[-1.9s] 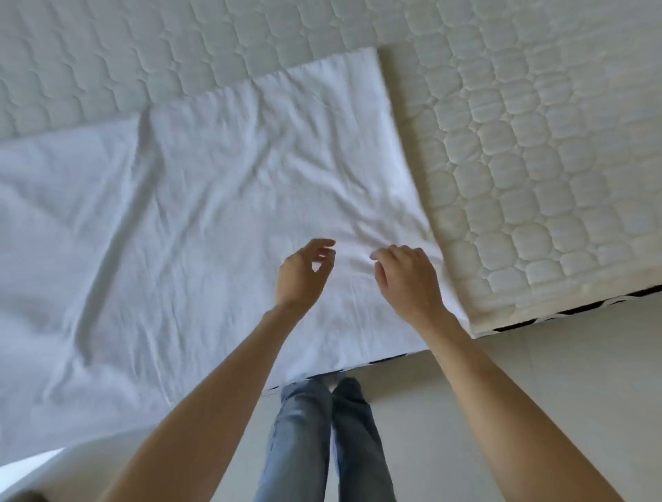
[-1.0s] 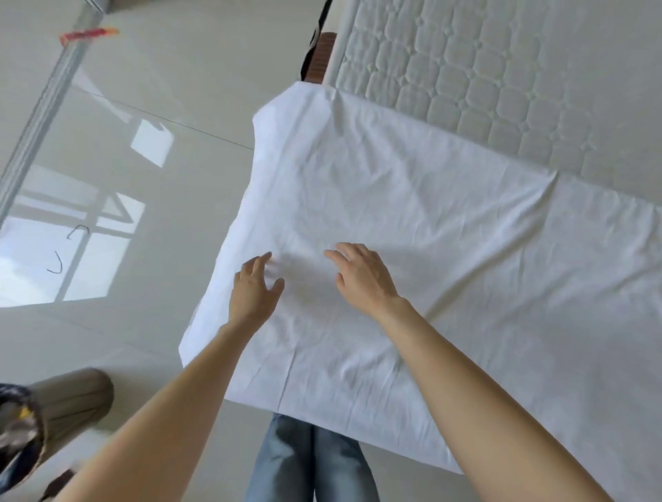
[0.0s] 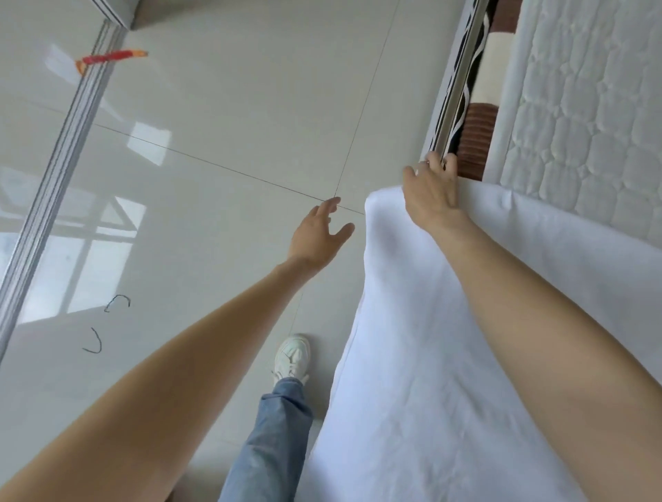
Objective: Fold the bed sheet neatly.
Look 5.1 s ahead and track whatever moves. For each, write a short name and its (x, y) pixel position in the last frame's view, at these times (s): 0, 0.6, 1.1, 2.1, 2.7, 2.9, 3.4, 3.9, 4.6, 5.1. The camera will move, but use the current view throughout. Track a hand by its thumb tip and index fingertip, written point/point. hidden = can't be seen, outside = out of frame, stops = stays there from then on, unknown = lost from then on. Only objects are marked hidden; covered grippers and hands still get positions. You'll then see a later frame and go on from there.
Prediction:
white bed sheet: (476, 373) (486, 359) (577, 399) (609, 444) outside outside outside outside outside outside
left hand: (350, 223)/(337, 196) (403, 207)/(412, 185) (454, 307)/(429, 233) (403, 367)/(416, 343) (514, 481)/(505, 453) (616, 490)/(596, 457) outside outside outside outside
right hand: (418, 187)/(416, 178) (413, 175)/(412, 167) (481, 209)/(488, 200) (494, 337)/(465, 328) (620, 361)/(607, 366) outside outside outside outside outside

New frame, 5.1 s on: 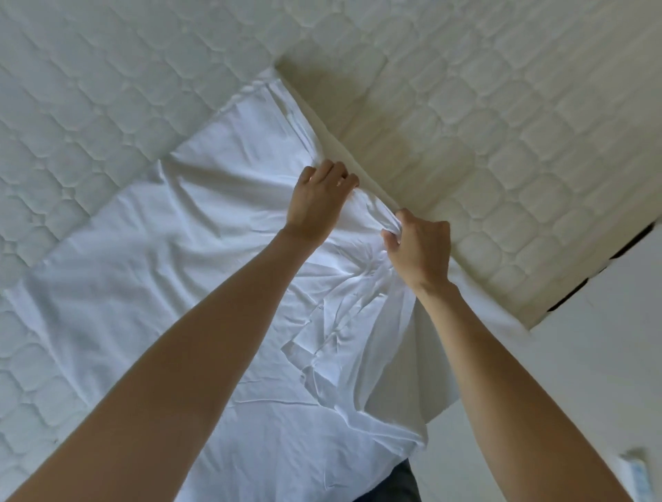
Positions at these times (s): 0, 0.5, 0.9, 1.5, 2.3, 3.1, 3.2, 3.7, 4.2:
white bed sheet: (264, 300) (266, 285) (260, 281) (253, 278) (255, 309) (299, 309) (304, 307) (316, 309) (324, 324)
left hand: (333, 199)/(345, 195) (344, 185)/(361, 174) (239, 119)/(229, 92) (280, 133)/(268, 104) (360, 330)/(332, 307) (444, 343)/(433, 289) (456, 361)/(465, 310) (471, 376)/(466, 349) (488, 391)/(488, 372)
right hand: (392, 226)/(399, 229) (395, 208)/(398, 209) (295, 117)/(319, 106) (286, 105)/(291, 73) (348, 402)/(373, 333) (475, 346)/(509, 310) (487, 348)/(509, 313) (513, 307)/(527, 291) (535, 335)/(543, 313)

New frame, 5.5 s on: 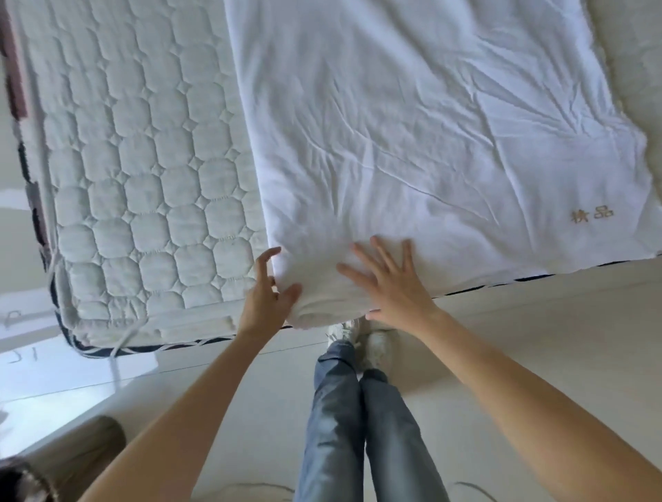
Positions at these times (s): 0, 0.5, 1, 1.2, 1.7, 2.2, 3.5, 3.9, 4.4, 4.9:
white bed sheet: (434, 135) (427, 145) (426, 121) (430, 102) (432, 66) outside (374, 16) (401, 10) (401, 31) (413, 37)
left hand: (297, 286)/(281, 251) (338, 320)/(342, 267) (308, 265)/(325, 251) (302, 243)/(317, 224) (296, 175)/(300, 157) outside (457, 20)/outside outside outside outside
right hand: (370, 321)/(344, 261) (403, 285)/(380, 267) (488, 242)/(472, 236) (500, 246)/(483, 218) (547, 132)/(523, 129) outside outside outside outside outside

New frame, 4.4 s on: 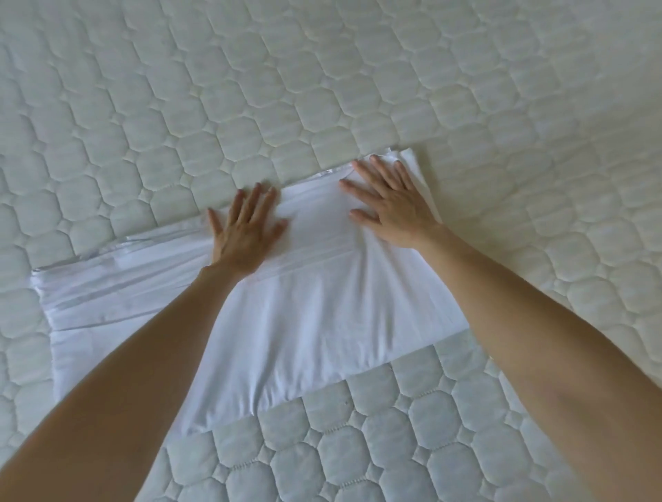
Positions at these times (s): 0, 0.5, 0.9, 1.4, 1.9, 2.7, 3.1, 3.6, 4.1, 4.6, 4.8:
white bed sheet: (259, 300) (275, 298) (256, 302) (265, 301) (262, 304) (250, 299) (248, 302) (274, 284) (342, 261) (352, 258) (349, 257)
left hand: (285, 220)/(273, 188) (124, 286)/(136, 267) (119, 250)/(114, 245) (108, 236)/(112, 236) (164, 218)/(163, 219) (99, 363)/(63, 339) (86, 381)/(54, 346) (278, 299)/(224, 211) (344, 277)/(337, 240) (346, 297)/(331, 245) (338, 272)/(330, 226)
right hand: (355, 211)/(347, 184) (281, 219)/(271, 215) (273, 201)/(287, 189) (307, 199)/(311, 190) (322, 197)/(327, 189) (205, 323)/(190, 291) (193, 311)/(192, 276) (341, 272)/(322, 257) (381, 270)/(422, 252) (448, 253)/(466, 255) (456, 258)/(471, 254)

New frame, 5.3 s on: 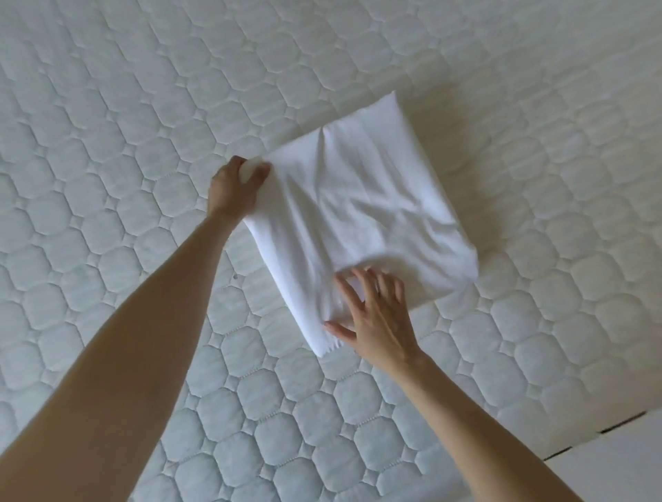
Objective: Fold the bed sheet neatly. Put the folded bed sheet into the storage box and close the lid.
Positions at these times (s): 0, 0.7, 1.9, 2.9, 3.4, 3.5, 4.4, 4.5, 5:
white bed sheet: (357, 223) (327, 274) (330, 267) (334, 208) (331, 212) (330, 208) outside outside outside
left hand: (267, 162)/(252, 170) (271, 380)/(262, 307) (235, 298)/(252, 266) (350, 188)/(348, 159) (273, 180)/(234, 155) (270, 178)/(217, 167) unknown
right hand: (329, 318)/(345, 279) (392, 347)/(361, 312) (428, 320)/(406, 289) (421, 161)/(438, 168) (413, 181)/(428, 183) (414, 177)/(429, 177) unknown

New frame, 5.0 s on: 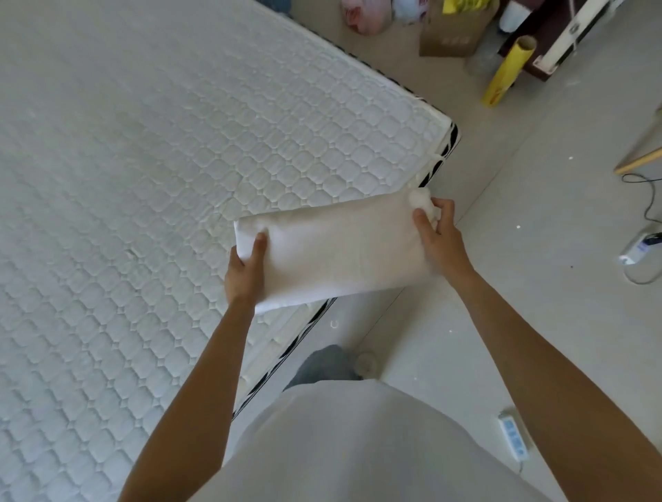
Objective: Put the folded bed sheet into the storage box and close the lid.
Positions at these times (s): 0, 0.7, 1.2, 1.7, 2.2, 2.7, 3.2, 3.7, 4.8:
white bed sheet: (336, 248) (449, 56) outside outside outside outside outside outside (263, 9)
left hand: (259, 233)/(252, 241) (394, 52)/(366, 64) outside outside outside outside outside outside (265, 20)/(253, 0)
right hand: (417, 209)/(424, 204) (512, 10)/(512, 15) outside outside outside outside outside outside (273, 9)/(257, 1)

